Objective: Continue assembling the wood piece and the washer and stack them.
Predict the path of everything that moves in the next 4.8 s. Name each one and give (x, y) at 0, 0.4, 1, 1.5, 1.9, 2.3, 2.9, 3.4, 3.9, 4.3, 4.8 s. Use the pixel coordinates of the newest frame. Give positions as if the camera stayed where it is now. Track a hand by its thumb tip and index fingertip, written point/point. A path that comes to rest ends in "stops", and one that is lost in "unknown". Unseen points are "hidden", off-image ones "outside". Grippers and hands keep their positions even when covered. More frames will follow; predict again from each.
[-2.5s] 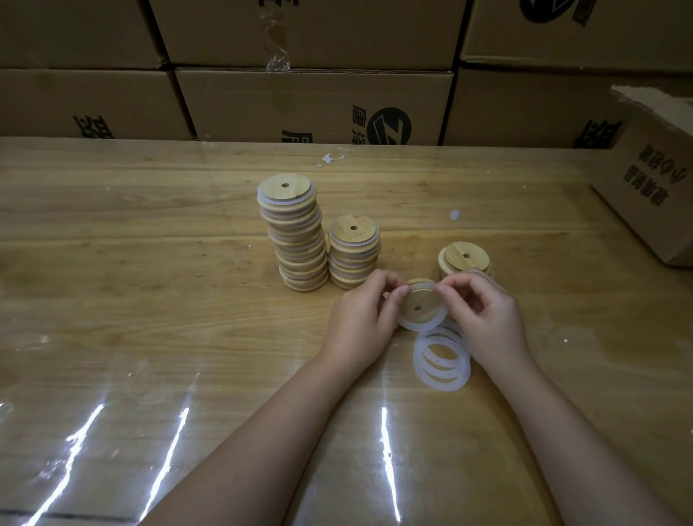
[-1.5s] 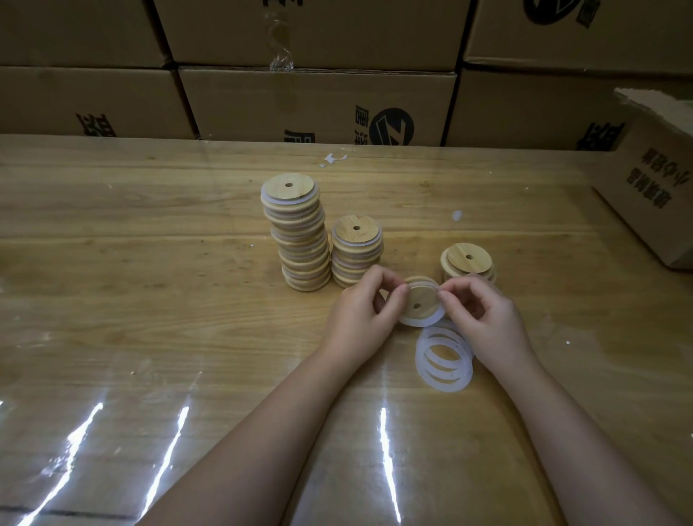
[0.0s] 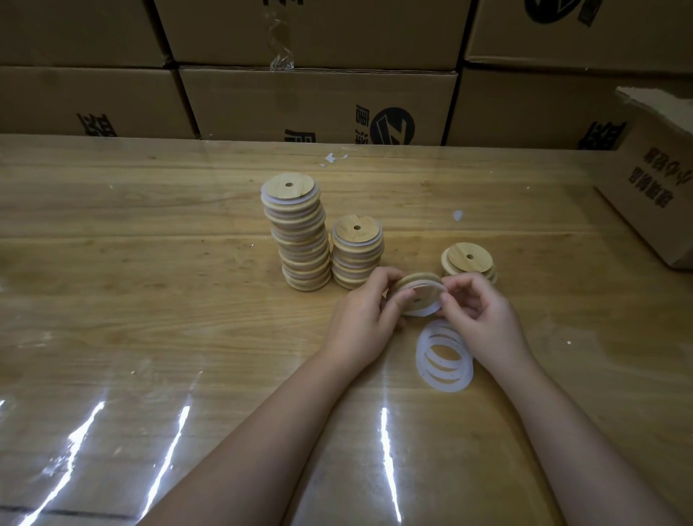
left hand: (410, 291)/(404, 282) (415, 304)/(417, 281) (418, 294)/(414, 275) (413, 292)/(412, 277) (412, 290)/(412, 274) (412, 302)/(415, 277) (419, 295)/(416, 280) (409, 288)/(408, 273) (415, 296)/(412, 278) (414, 294)/(411, 277) (412, 304)/(412, 282)

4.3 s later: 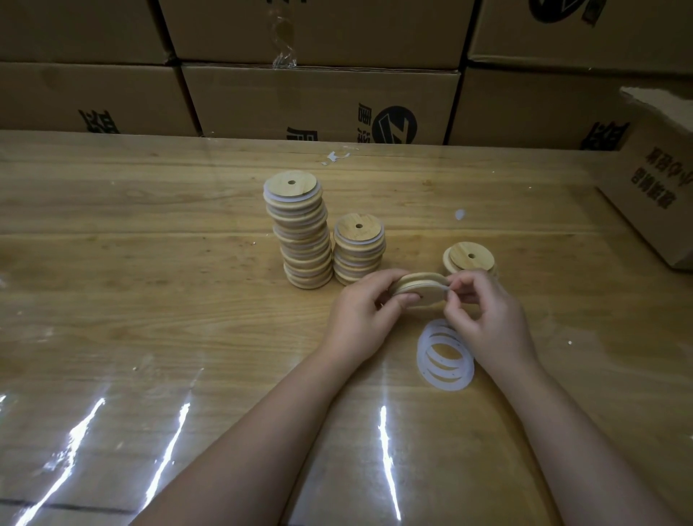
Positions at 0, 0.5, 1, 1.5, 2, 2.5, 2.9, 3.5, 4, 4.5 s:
right hand: (447, 298)/(447, 289) (442, 296)/(442, 294) (437, 301)/(438, 297) (438, 299)/(437, 297) (439, 299)/(437, 297) (442, 291)/(437, 292) (439, 294)/(436, 295) (440, 293)/(436, 292) (442, 294)/(438, 292) (438, 288)/(441, 273)

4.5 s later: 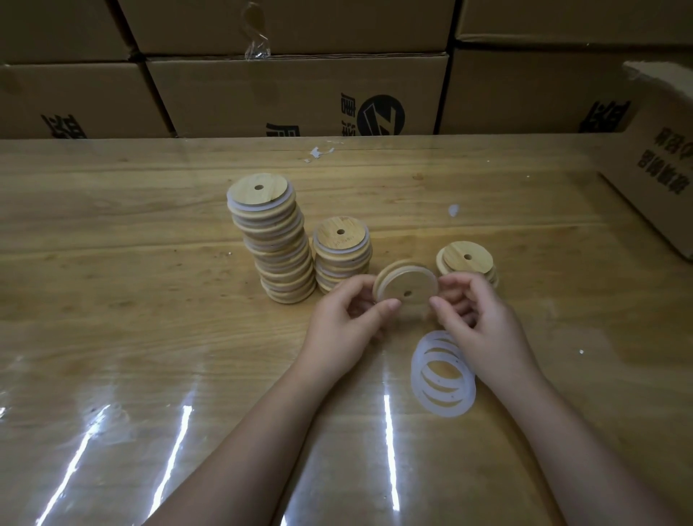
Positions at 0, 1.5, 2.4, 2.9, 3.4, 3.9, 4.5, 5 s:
round wooden lid with hole: (406, 287) (335, 233) (338, 222) stops
white silicone washer ring: (406, 289) (335, 235) (338, 224) stops
round wooden lid with hole: (467, 260) (467, 260) (464, 261) (455, 274) (422, 297) (392, 283) stops
white silicone washer ring: (442, 359) (442, 359) (442, 359) (442, 359) (442, 359) (441, 359) (416, 335) (413, 339)
white silicone washer ring: (443, 373) (443, 373) (443, 373) (443, 373) (443, 373) (442, 374) (418, 338) (413, 342)
white silicone washer ring: (444, 386) (444, 386) (444, 386) (444, 386) (444, 386) (444, 387) (436, 345) (435, 345)
left hand: (396, 302)/(393, 292) (328, 240)/(340, 252) (404, 309)/(406, 311) (408, 315)/(413, 317) (410, 309)/(397, 270) (389, 290)/(384, 283) (390, 289)/(383, 281) (387, 291)/(384, 270)
right hand: (432, 298)/(434, 281) (437, 292)/(424, 299) (468, 287)/(466, 260) (454, 296)/(455, 293) (443, 301)/(434, 300) (428, 368)/(403, 331) (427, 317)/(425, 315) (424, 328)/(427, 329)

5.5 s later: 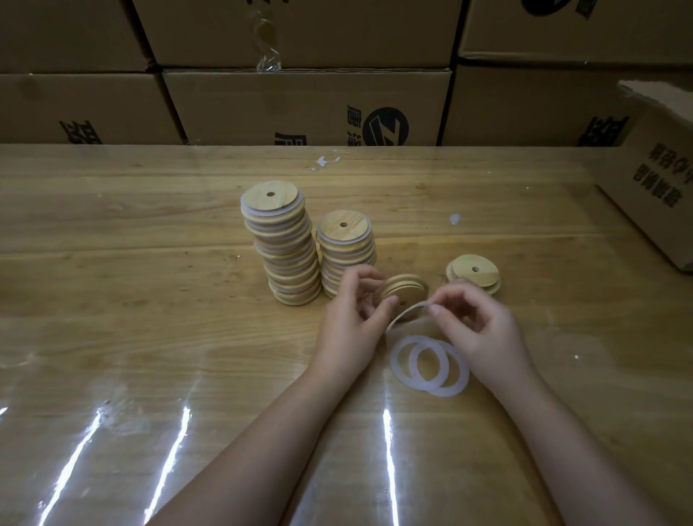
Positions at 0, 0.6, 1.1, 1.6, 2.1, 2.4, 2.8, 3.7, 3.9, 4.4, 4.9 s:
white silicone washer ring: (413, 318) (415, 310) (412, 311) (412, 312) (413, 310) (412, 309) (410, 310) (403, 308) (400, 307) (412, 309) (414, 307)
left hand: (395, 298)/(384, 280) (410, 297)/(412, 294) (392, 293)/(393, 293) (390, 290)/(390, 295) (390, 292)/(391, 294) (387, 290)/(389, 291) (384, 289)/(387, 291) (396, 293)/(397, 282) (392, 290)/(393, 280) (401, 316)/(410, 292) (414, 306)/(411, 289)
right hand: (428, 311)/(428, 309) (434, 299)/(434, 296) (432, 300)/(432, 298) (434, 299)/(431, 299) (433, 300)/(432, 300) (435, 300)/(432, 300) (434, 301)/(429, 301) (425, 311)/(423, 311) (422, 313)/(423, 312) (431, 309)/(429, 301) (432, 306)/(431, 302)

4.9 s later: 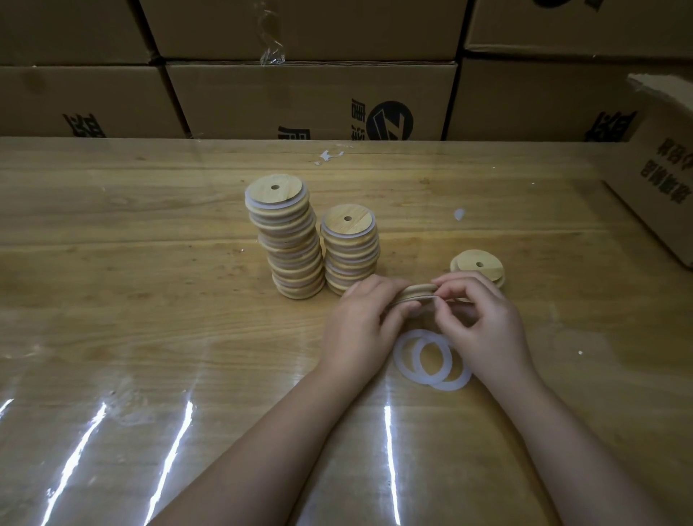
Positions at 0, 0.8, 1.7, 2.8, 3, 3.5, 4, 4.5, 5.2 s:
left hand: (418, 301)/(415, 283) (405, 294)/(404, 281) (406, 294)/(405, 279) (414, 300)/(409, 282) (412, 299)/(409, 279) (410, 296)/(406, 276) (409, 302)/(405, 283) (407, 297)/(405, 278) (418, 306)/(410, 290)

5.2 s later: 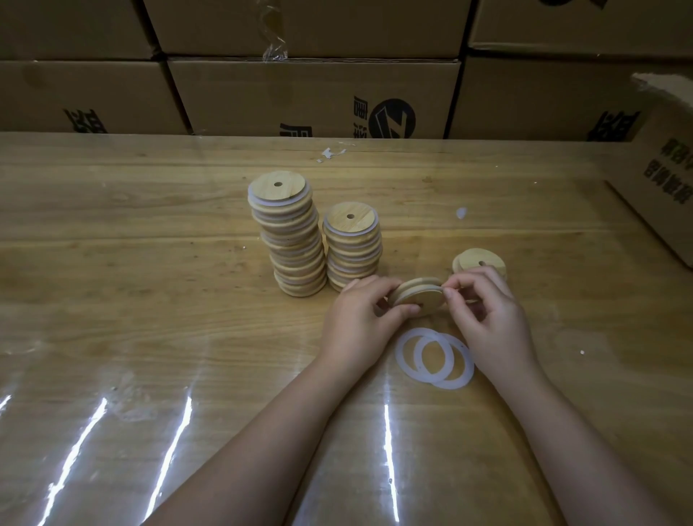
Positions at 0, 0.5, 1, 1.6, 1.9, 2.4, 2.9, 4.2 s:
round wooden lid with hole: (418, 296) (411, 289) (413, 281) (415, 274) (409, 256) (355, 222) (350, 214) (348, 207)
white silicone washer ring: (419, 298) (411, 290) (413, 282) (415, 275) (409, 257) (355, 224) (350, 216) (348, 209)
round wooden lid with hole: (480, 265) (480, 265) (480, 265) (480, 265) (480, 265) (480, 265) (480, 265) (469, 275)
left hand: (420, 304)/(412, 288) (403, 290)/(393, 266) (390, 277)/(395, 268) (411, 292)/(403, 253) (403, 279)/(390, 236) (357, 238)/(331, 211) (349, 237)/(323, 218) (405, 310)/(417, 311)
right hand: (447, 292)/(441, 290) (439, 298)/(434, 294) (437, 301)/(435, 271) (438, 295)/(436, 267) (446, 290)/(440, 265) (442, 291)/(432, 276) (440, 291)/(432, 277) (468, 292)/(469, 281)

